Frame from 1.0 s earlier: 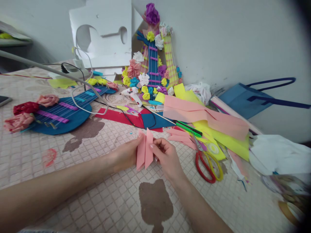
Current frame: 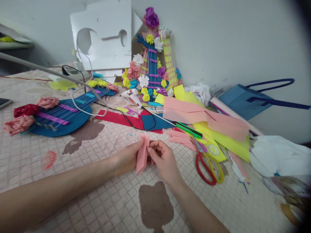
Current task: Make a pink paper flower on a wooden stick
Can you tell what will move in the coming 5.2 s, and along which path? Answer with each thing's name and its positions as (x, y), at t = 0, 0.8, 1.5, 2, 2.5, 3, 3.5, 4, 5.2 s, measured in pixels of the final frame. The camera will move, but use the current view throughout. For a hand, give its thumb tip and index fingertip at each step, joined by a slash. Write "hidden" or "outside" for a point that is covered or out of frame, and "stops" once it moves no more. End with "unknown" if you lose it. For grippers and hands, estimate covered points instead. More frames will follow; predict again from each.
stack of pink paper strips: (142, 153) (140, 154) (140, 155) (139, 151) (139, 151) (141, 148) (147, 145) (146, 146) (140, 147)
right hand: (148, 148)/(149, 149) (148, 150)/(144, 143) (145, 151)/(145, 138) (152, 146)/(150, 141) (139, 152)/(142, 155) (141, 151)/(141, 157) (146, 151)/(144, 158) (145, 150)/(145, 160) (146, 148)/(146, 147)

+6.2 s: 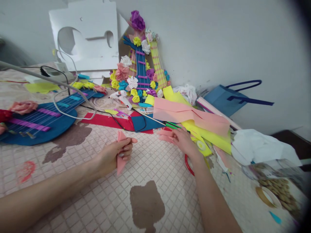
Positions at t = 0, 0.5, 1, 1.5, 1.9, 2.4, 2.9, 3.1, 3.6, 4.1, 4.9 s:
pink paper strip: (165, 133) (149, 139) (138, 148) (138, 149) (139, 151) (138, 150) (137, 153) (137, 152) (138, 153) (136, 153) (135, 154)
pink paper strip: hidden hidden (166, 135) (164, 135) (155, 140) (146, 155) (143, 150) (145, 147) (145, 147) (144, 146) (142, 153)
left hand: (132, 141)/(134, 143) (139, 146)/(137, 147) (137, 142)/(127, 149) (137, 142)/(127, 149) (140, 146)/(136, 151) (139, 145)/(136, 150) (139, 146)/(131, 151) (138, 146)/(131, 150) (139, 146)/(133, 149) (137, 144)/(133, 147) (138, 146)/(135, 149)
right hand: (174, 138)/(171, 138) (155, 140)/(157, 134) (174, 132)/(171, 129) (172, 136)/(172, 137) (158, 139)/(159, 141) (144, 150)/(146, 147) (145, 146)/(147, 150) (147, 144)/(149, 148) (144, 149)/(143, 151) (146, 147)/(149, 151) (144, 150)/(147, 154)

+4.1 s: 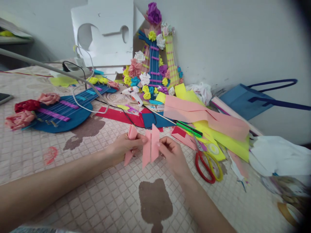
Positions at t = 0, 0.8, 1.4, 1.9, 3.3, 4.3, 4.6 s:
pink paper strip: (155, 143) (153, 150) (149, 148) hidden hidden hidden hidden
left hand: (149, 140)/(144, 143) (149, 142)/(146, 145) (150, 142)/(146, 145) (149, 142)/(147, 145) (146, 135)/(139, 142) (147, 138)/(145, 142) (149, 141)/(146, 144)
right hand: (157, 144)/(159, 149) (155, 147)/(157, 152) (149, 148)/(152, 154) (149, 145)/(151, 152) (148, 147)/(148, 139) (151, 145)/(151, 148) (153, 143)/(151, 145)

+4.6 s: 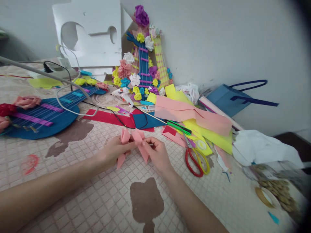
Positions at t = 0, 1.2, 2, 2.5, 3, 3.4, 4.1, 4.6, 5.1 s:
stack of pink paper strips: (122, 148) (123, 150) (123, 150) (123, 150) (145, 142) (162, 136) (158, 134) (120, 136) (120, 141)
pink paper strip: (141, 146) (141, 149) (141, 149) (141, 149) (157, 150) (171, 151) (170, 142) (135, 143) (137, 146)
pink paper strip: hidden (170, 135) (171, 134) (155, 149) (155, 149) (155, 149) (155, 149) (149, 147) (149, 139)
red-handled scissors: (191, 155) (191, 155) (191, 155) (191, 155) (191, 155) (193, 156) (183, 157) (180, 157) (180, 157)
yellow-handled scissors: (202, 159) (202, 159) (202, 159) (202, 159) (202, 159) (197, 154) (189, 157) (193, 161) (193, 161)
right hand: (143, 143)/(142, 146) (175, 137)/(174, 137) (170, 134)/(168, 135) (179, 130)/(178, 131) (187, 141)/(190, 139) (192, 156)/(197, 151) (185, 158)/(188, 152) (155, 147)/(155, 145) (151, 140)/(154, 142)

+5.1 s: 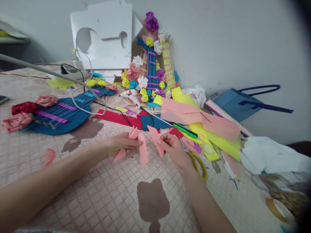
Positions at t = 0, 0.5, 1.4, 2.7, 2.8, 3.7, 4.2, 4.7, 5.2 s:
stack of pink paper strips: (128, 141) (128, 145) (128, 145) (126, 143) (126, 143) (126, 142) (128, 145) (136, 147) (136, 151)
pink paper strip: (144, 146) (146, 149) (145, 148) (142, 141) (142, 140) (140, 138) (143, 143) hidden hidden
pink paper strip: (156, 140) (151, 144) (150, 147) hidden hidden hidden hidden hidden hidden
right hand: (158, 141)/(161, 143) (152, 143)/(155, 147) (150, 145)/(153, 149) (143, 151)/(144, 133) (143, 150)/(145, 133) (146, 149)/(142, 135) (146, 144)/(145, 146) (139, 148)/(140, 150) (137, 148)/(139, 144)

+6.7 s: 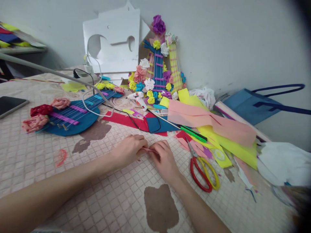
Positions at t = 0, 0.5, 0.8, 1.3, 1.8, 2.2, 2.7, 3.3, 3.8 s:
stack of pink paper strips: (148, 150) (150, 147) (153, 147) (152, 147) (150, 146) (153, 147) (155, 149) stops
left hand: (146, 148)/(145, 151) (143, 147)/(147, 143) (151, 150)/(154, 148) (149, 148)/(150, 147) (144, 144)/(145, 145) (152, 148)/(155, 147) (152, 147)/(154, 147) stops
right hand: (152, 151)/(150, 153) (158, 150)/(156, 152) (157, 149)/(156, 151) (156, 150)/(152, 150) (157, 149)/(154, 150) (156, 149)/(154, 149) (163, 147)/(162, 140) (177, 139)/(166, 135) (172, 139)/(164, 137)

